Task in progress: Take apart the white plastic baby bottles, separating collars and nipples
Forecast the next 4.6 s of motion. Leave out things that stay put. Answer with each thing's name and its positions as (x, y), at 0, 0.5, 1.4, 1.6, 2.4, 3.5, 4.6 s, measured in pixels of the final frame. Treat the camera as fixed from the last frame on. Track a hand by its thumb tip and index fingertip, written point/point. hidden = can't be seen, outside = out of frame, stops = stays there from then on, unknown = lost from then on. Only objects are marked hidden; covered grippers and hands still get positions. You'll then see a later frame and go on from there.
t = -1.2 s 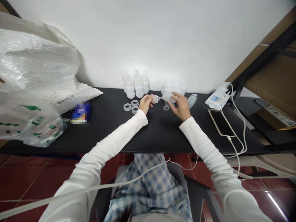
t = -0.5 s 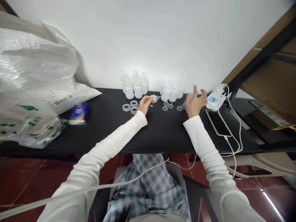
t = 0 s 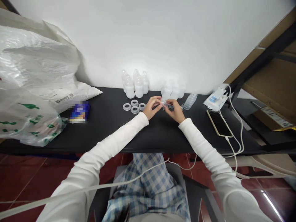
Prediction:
white bottle collar ring: (161, 103) (160, 106) (143, 101) stops
clear silicone nipple: (164, 104) (163, 107) (173, 110) stops
white plastic baby bottle: (130, 89) (130, 89) (130, 89) (130, 88) (126, 85) (161, 106) (133, 84)
clear bottle cap: (128, 79) (128, 79) (128, 79) (128, 79) (131, 74) (173, 106) (183, 99)
left hand: (162, 106)/(160, 103) (162, 103)/(161, 104) (144, 99)/(142, 100) (135, 93)/(129, 87) (128, 89)/(122, 86) (158, 111)/(160, 102) (125, 79)/(129, 83)
right hand: (164, 107)/(165, 102) (163, 108)/(163, 106) (176, 109)/(172, 107) (177, 104)/(172, 102) (172, 103)/(169, 101) (176, 98)/(172, 108) (180, 101)/(181, 101)

